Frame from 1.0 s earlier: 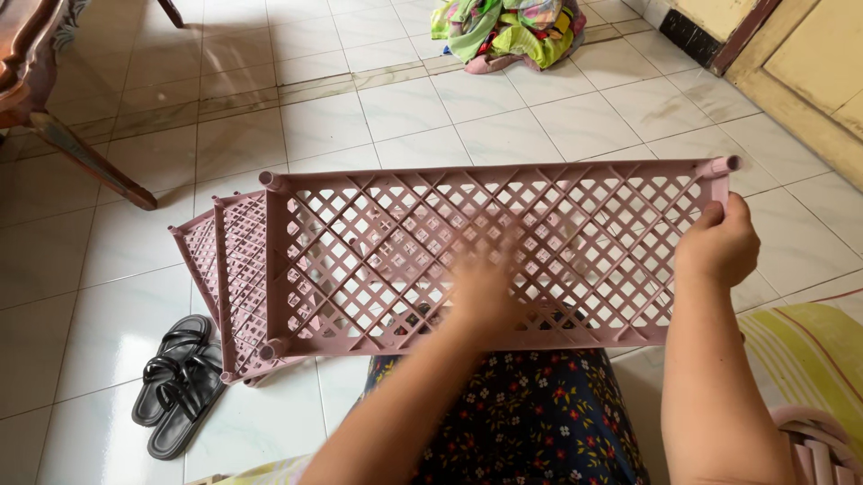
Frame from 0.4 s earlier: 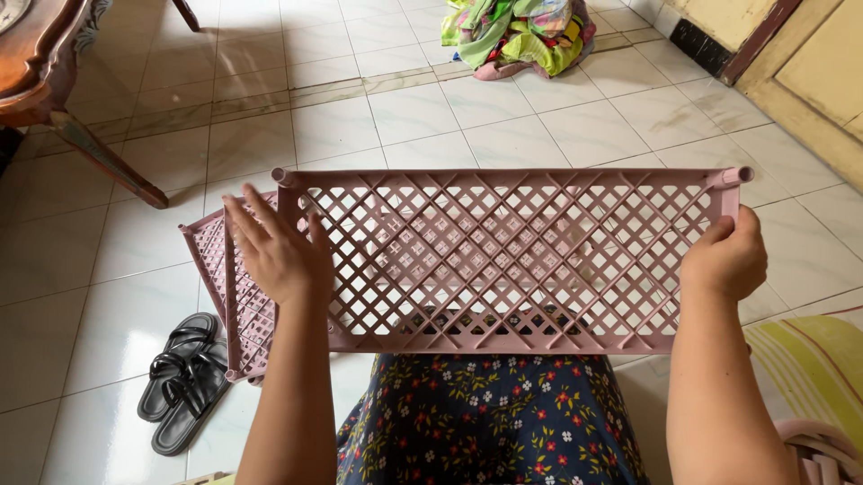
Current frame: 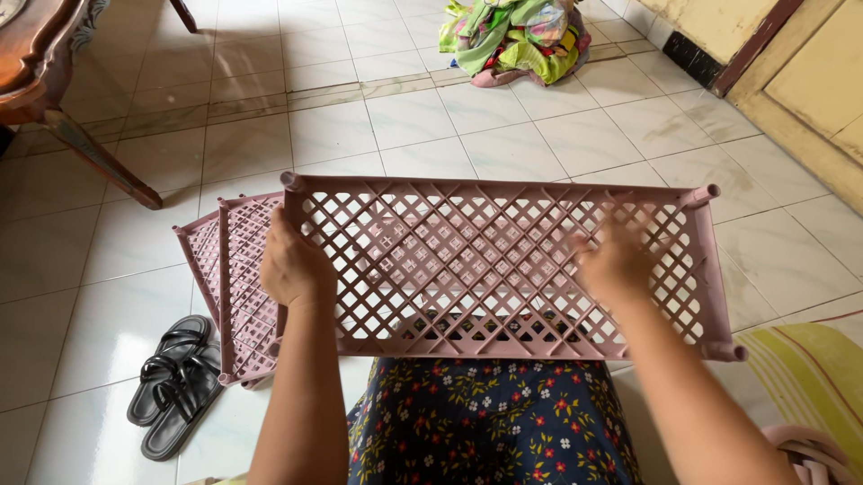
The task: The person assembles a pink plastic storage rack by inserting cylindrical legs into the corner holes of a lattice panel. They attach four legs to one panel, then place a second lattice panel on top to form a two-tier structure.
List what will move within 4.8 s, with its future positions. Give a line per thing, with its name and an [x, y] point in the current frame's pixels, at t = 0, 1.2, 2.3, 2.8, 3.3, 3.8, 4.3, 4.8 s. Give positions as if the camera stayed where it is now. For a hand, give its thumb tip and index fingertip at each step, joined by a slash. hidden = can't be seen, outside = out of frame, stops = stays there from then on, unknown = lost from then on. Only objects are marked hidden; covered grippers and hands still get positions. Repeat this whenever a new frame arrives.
pink plastic lattice panel: [502, 268] [503, 294] [513, 320] [492, 293] [468, 205] [464, 218] [466, 221] [484, 225]
left hand: [292, 233]/[274, 213] [306, 245]/[301, 220] [329, 349]/[323, 326] [334, 309]/[338, 308] [342, 222]/[348, 231] [339, 241]/[350, 247] [340, 246]/[352, 252] [348, 249]/[359, 256]
right hand: [570, 234]/[603, 206] [698, 308]/[665, 291] [665, 330]/[673, 319] [638, 288]/[650, 287] [614, 211]/[611, 220] [609, 223]/[605, 231] [609, 227]/[605, 233] [620, 232]/[615, 240]

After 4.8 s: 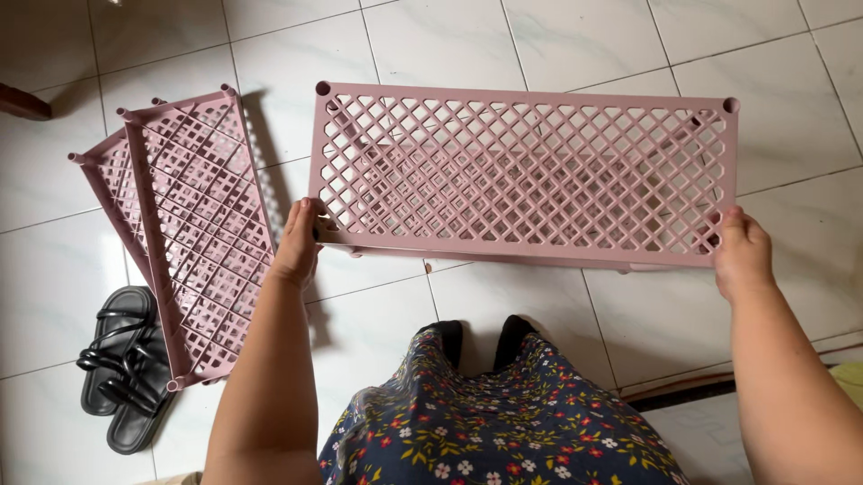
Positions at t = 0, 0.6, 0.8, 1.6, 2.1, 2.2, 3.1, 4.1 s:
pink plastic lattice panel: [523, 175] [520, 174] [520, 173] [503, 173] [497, 177] [495, 177] [487, 171] [494, 165]
left hand: [308, 202]/[326, 209] [308, 204]/[330, 211] [312, 201]/[330, 210] [308, 203]/[328, 210] [312, 199]/[304, 187] [315, 187]/[298, 185] [325, 182]/[311, 192] [331, 182]/[308, 181]
right hand: [739, 208]/[722, 212] [731, 206]/[718, 214] [734, 203]/[719, 210] [711, 197]/[703, 201] [758, 160]/[768, 157] outside [746, 154]/[787, 142] [698, 178]/[741, 165]

